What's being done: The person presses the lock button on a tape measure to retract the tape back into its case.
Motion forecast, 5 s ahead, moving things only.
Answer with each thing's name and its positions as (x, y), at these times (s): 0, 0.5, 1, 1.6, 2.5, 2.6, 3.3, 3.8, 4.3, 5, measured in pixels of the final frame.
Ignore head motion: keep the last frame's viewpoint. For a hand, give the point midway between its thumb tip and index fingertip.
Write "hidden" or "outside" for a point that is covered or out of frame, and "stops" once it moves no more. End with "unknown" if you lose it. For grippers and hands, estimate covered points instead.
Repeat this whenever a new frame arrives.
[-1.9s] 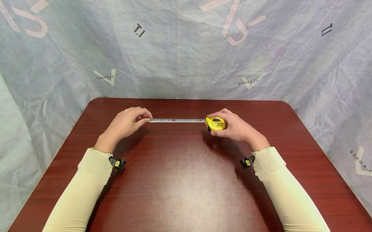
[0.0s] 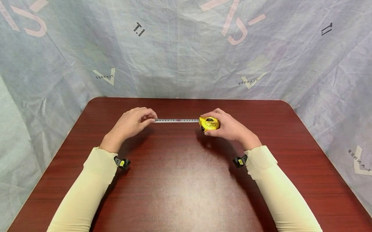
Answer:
yellow tape measure: (210, 124) (209, 123) (209, 123) (209, 123) (207, 122) (207, 123) (204, 124) (202, 124) stops
left hand: (155, 121) (158, 120) (163, 120) (164, 120) (167, 120) (167, 120) (171, 120) (173, 121) (174, 120) (177, 121)
right hand: (204, 126) (203, 126) (203, 126) (203, 126) (202, 125) (202, 125) (199, 126) (197, 126) stops

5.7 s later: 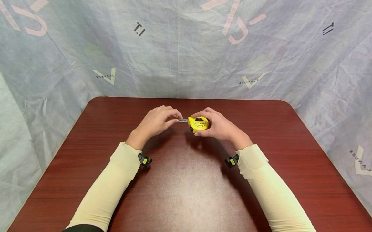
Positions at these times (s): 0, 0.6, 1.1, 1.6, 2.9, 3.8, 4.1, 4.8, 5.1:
yellow tape measure: (199, 124) (199, 124) (198, 125) (198, 125) (202, 125) (211, 127) (216, 127) (238, 131) (246, 133)
left hand: (180, 121) (182, 121) (183, 122) (184, 122) (181, 122) (169, 125) (164, 126) (145, 129) (137, 130)
right hand: (194, 127) (194, 127) (193, 127) (193, 127) (198, 127) (207, 129) (212, 129) (235, 132) (243, 134)

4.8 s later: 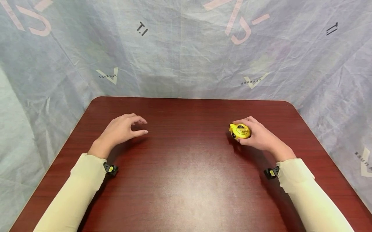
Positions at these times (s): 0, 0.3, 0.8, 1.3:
yellow tape measure: (240, 131) (248, 133) (256, 135) (261, 137)
left hand: (146, 128) (139, 130) (134, 131) (133, 130)
right hand: (237, 132) (245, 134) (252, 137) (257, 138)

